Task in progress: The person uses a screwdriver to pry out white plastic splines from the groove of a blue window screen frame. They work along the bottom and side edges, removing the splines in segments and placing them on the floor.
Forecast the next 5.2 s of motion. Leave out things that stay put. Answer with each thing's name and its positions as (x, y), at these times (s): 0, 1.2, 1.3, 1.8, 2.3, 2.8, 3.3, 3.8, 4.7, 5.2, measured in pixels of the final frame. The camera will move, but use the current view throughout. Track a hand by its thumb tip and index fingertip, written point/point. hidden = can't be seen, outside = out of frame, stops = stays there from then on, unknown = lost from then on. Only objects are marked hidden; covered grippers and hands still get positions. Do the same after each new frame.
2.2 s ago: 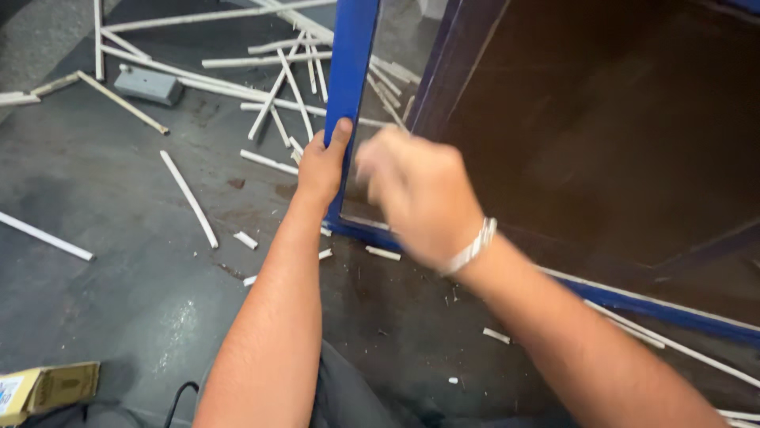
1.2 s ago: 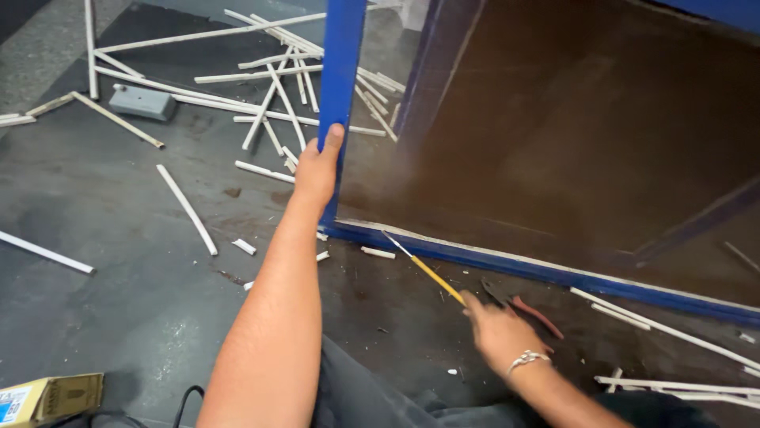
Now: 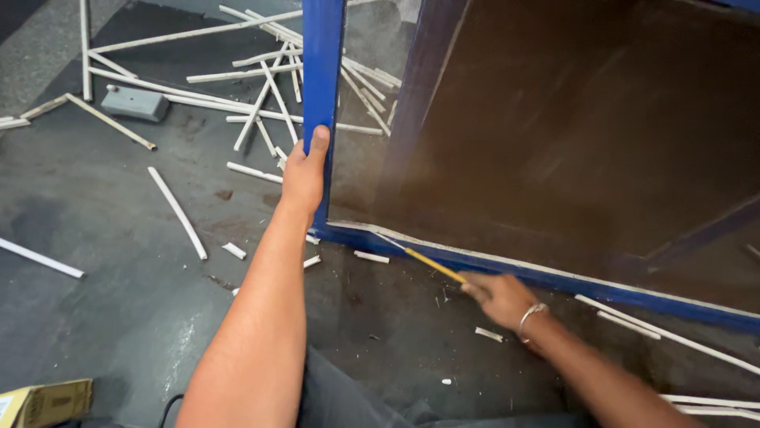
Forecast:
green-handled screwdriver with yellow shaft: (457, 278) (439, 272) (436, 271) (417, 261) (461, 330) (416, 325) (381, 279) (409, 299) (261, 223) (254, 223)
blue window screen frame: (534, 137) (521, 139) (517, 137) (528, 133) (555, 145) (573, 158) stops
left hand: (322, 130)/(330, 145) (320, 134)/(327, 146) (321, 133)/(329, 145) (323, 134)/(331, 149) (329, 132)/(308, 144) (357, 230)/(354, 246) (380, 329)/(373, 288) (335, 305)/(342, 274) (206, 232)/(209, 218) (205, 230)/(207, 216)
right hand: (461, 284)/(457, 270) (447, 282)/(446, 273) (443, 279)/(440, 267) (416, 283)/(410, 289) (459, 341)/(448, 338) (420, 336)/(405, 329) (391, 326)/(384, 272) (448, 302)/(440, 269) (529, 258)/(538, 255) (536, 260)/(544, 261)

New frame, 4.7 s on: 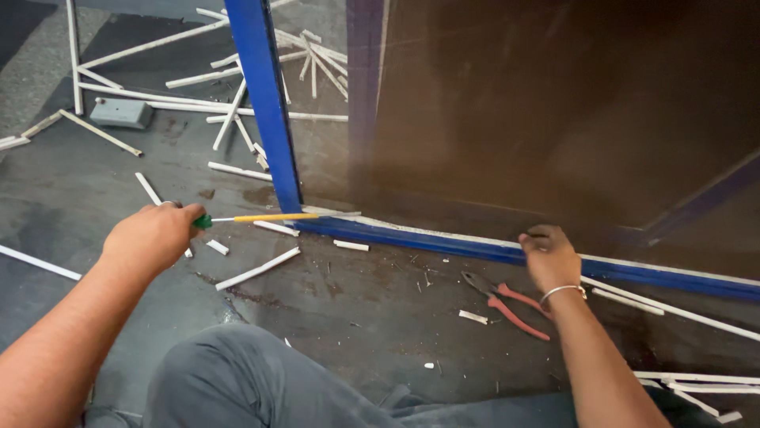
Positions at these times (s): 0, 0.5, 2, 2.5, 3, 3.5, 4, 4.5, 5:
green-handled screwdriver with yellow shaft: (249, 219) (243, 218) (270, 209) (285, 217) (289, 217) (293, 212) (293, 212) (349, 167) (360, 198)
short white plastic spline: (353, 218) (353, 218) (353, 218) (353, 218) (353, 218) (353, 218) (353, 218) (377, 188) (385, 193)
left hand: (194, 230)/(196, 217) (193, 229)/(195, 215) (233, 216)/(223, 204) (255, 222)/(245, 213) (261, 223)/(252, 212) (265, 219)/(258, 204) (263, 219)/(256, 207) (315, 151)/(312, 154) (359, 153)/(343, 149)
right hand: (523, 236)/(534, 232) (531, 238)/(542, 238) (448, 256)/(451, 250) (450, 257)/(452, 251) (451, 257)/(452, 251) (449, 258)/(450, 252) (449, 258)/(452, 251) (448, 255)/(450, 246) (430, 226)/(440, 219)

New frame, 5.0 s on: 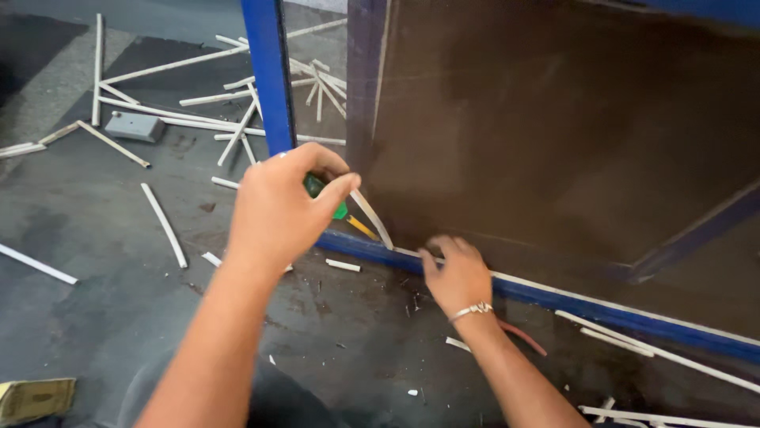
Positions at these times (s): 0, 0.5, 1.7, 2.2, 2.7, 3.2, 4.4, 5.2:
green-handled screwdriver with yellow shaft: (351, 220) (333, 215) (323, 202) (391, 219) (399, 225) (404, 237) (442, 207) (438, 209)
red-handled pliers: (511, 331) hidden (487, 327) (468, 317) (467, 318) (466, 317) (649, 42) (536, 115)
short white plastic spline: (373, 216) (388, 218) (653, 282) stops
left hand: (352, 178)/(338, 173) (319, 164)/(321, 193) (281, 149)/(286, 154) (370, 172)/(372, 176) (388, 185)/(389, 201) (418, 196)/(392, 225) (489, 163)/(463, 177) (480, 163)/(464, 177)
right hand: (422, 252)/(433, 246) (380, 208)/(394, 205) (479, 334)/(499, 319) (464, 340)/(481, 315) (464, 339)/(481, 315) (464, 342)/(482, 315) (565, 91)/(577, 61) (528, 165)/(526, 141)

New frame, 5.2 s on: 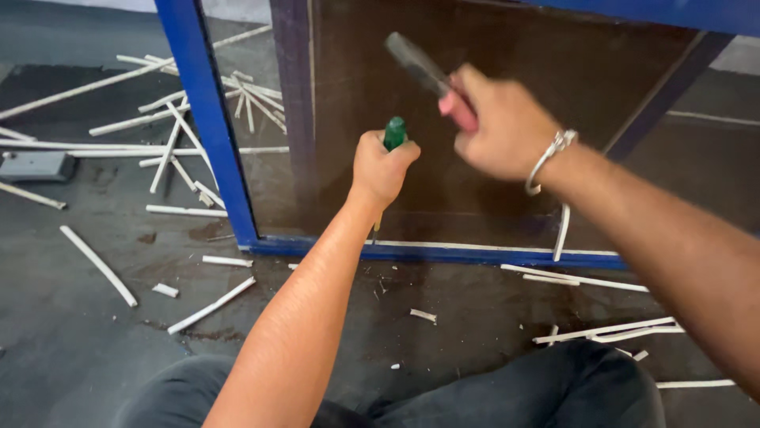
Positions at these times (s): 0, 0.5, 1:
red-handled pliers: (449, 97) (468, 318) (474, 318)
right hand: (451, 142)/(446, 123) (461, 310)/(459, 284) (407, 258)/(414, 252)

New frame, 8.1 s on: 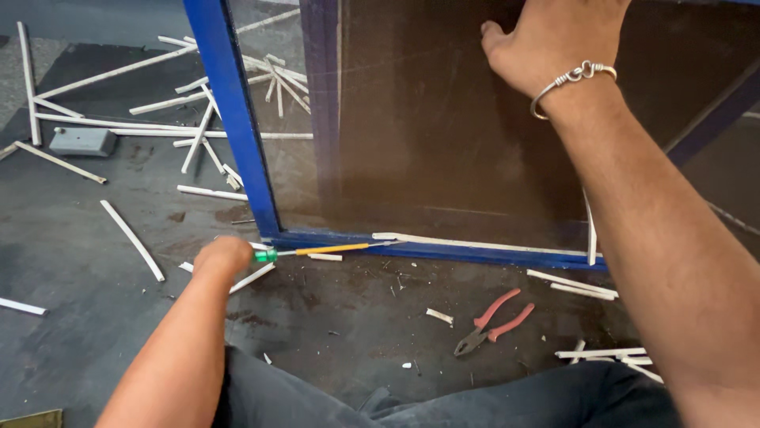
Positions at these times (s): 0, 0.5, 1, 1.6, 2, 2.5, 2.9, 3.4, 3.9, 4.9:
green-handled screwdriver with yellow shaft: (306, 251) (326, 276) (310, 255) (310, 256) (311, 252) (308, 267) (316, 267) (315, 256) (328, 242) (345, 243)
left hand: (251, 239)/(242, 251) (314, 296)/(279, 306) (298, 268)/(275, 262) (304, 268)/(282, 267) (293, 267)/(274, 260) (287, 285)/(268, 284) (293, 280)/(276, 280) (292, 267)/(286, 257) (304, 250)/(294, 242) (330, 251)/(317, 243)

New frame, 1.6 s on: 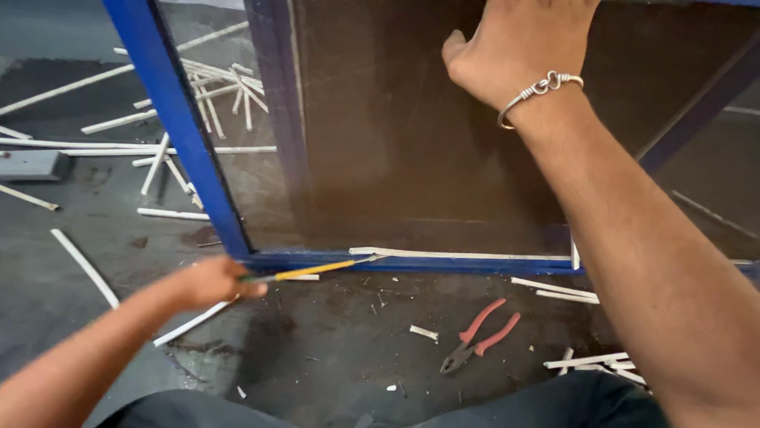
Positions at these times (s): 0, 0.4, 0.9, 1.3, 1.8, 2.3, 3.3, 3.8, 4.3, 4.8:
green-handled screwdriver with yellow shaft: (285, 276) (286, 272) (285, 286) (293, 286) (291, 274) (304, 259) (323, 259) (349, 238) (330, 258) (293, 249)
blue window screen frame: (465, 133) (465, 133) (465, 133) (465, 133) (465, 133) (465, 133) (465, 133) (465, 133) (467, 129) (443, 130)
long white plastic spline: (544, 257) (544, 257) (544, 257) (544, 257) (544, 257) (544, 257) (544, 257) (543, 257) (536, 257) (507, 255)
left hand: (278, 290)/(255, 289) (266, 290)/(246, 282) (261, 308)/(243, 308) (267, 303)/(251, 302) (267, 288)/(260, 276) (278, 270)/(269, 261) (306, 269)/(293, 261) (319, 243)/(299, 231) (303, 278)/(282, 268) (263, 255)/(253, 239)

